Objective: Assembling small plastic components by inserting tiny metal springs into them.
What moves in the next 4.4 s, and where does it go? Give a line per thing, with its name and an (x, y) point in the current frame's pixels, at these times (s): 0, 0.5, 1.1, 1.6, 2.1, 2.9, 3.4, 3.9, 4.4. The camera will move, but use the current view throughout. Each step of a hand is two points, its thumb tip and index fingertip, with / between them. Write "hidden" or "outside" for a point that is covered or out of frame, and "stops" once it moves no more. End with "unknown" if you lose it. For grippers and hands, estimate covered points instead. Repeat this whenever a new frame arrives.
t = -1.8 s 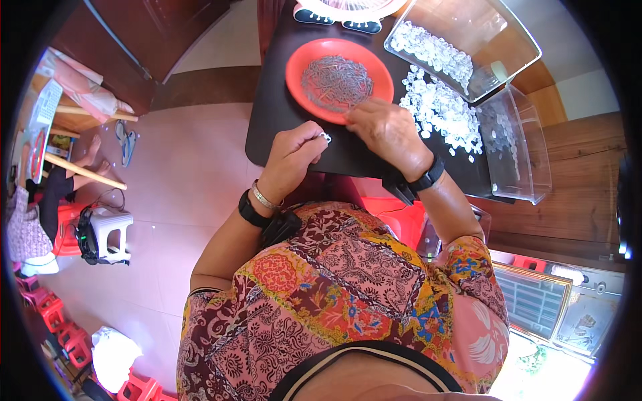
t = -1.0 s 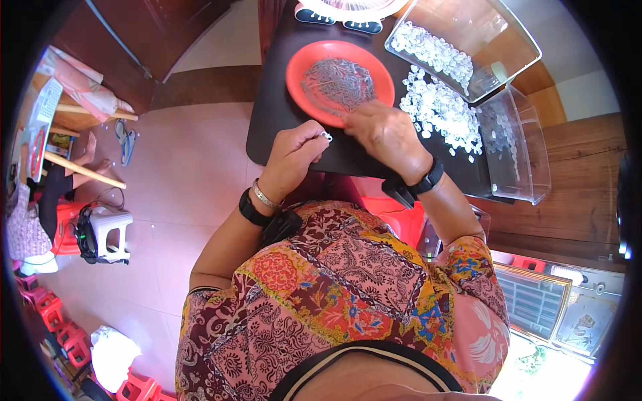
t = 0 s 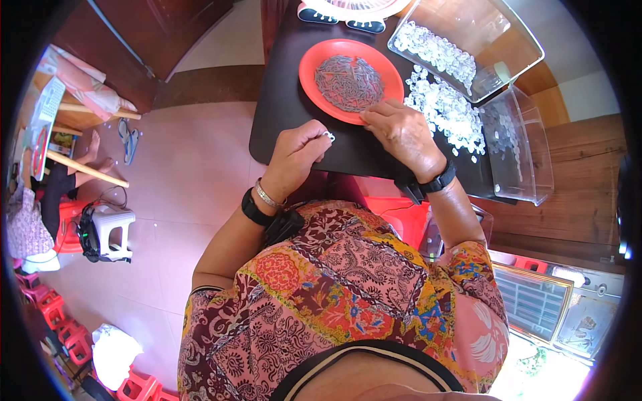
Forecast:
small white plastic component: (329, 136) (327, 136) (330, 136) (328, 136) (326, 136) (327, 135) (325, 137) (322, 132) (340, 152)
tiny metal spring: hidden hidden hidden hidden hidden hidden (350, 73) (353, 129) (341, 144)
left hand: (327, 140)/(323, 147) (326, 139)/(323, 146) (328, 140)/(325, 147) (326, 140)/(324, 147) (326, 140)/(323, 147) (325, 138)/(326, 147) (324, 138)/(324, 148) (322, 135)/(323, 145) (339, 153)/(335, 162)
right hand: (374, 125)/(371, 118) (387, 115)/(381, 104) (357, 94)/(359, 92) (364, 99)/(363, 96) (357, 98)/(355, 94) (346, 92)/(345, 89) (363, 89)/(359, 82) (358, 136)/(355, 133) (348, 146)/(345, 146)

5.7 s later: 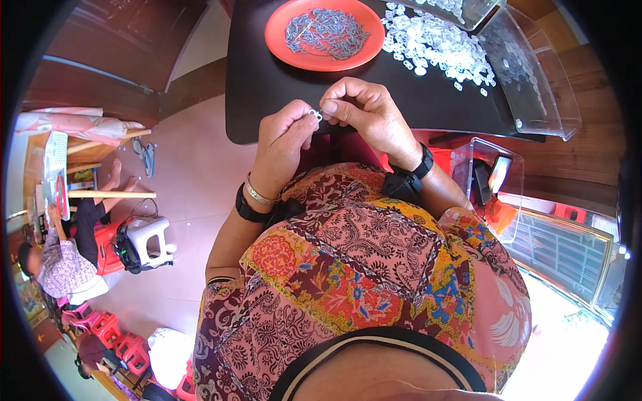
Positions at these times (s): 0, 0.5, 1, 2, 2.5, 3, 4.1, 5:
small white plastic component: (316, 115) (316, 116) (316, 116) (315, 116) hidden hidden (318, 62) outside
tiny metal spring: (319, 109) (317, 110) (318, 110) (318, 111) (319, 112) (319, 111) (356, 47) outside
right hand: (325, 106)/(324, 108) (324, 109)/(322, 111) (325, 106)/(323, 109) (324, 112)/(323, 113) (325, 111)/(324, 113) (325, 113)/(323, 113) (366, 44)/(362, 43) unknown

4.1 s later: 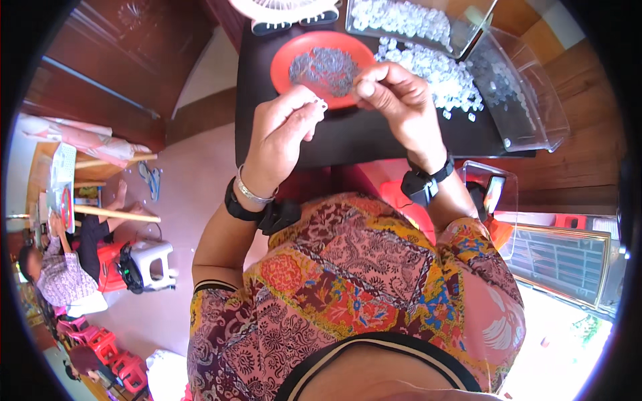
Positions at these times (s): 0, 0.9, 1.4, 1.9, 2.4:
small white plastic component: (321, 103) outside outside outside hidden
tiny metal spring: (353, 89) outside outside outside outside
left hand: (315, 105)/(320, 117) outside outside outside unknown
right hand: (361, 87)/(358, 86) outside outside stops

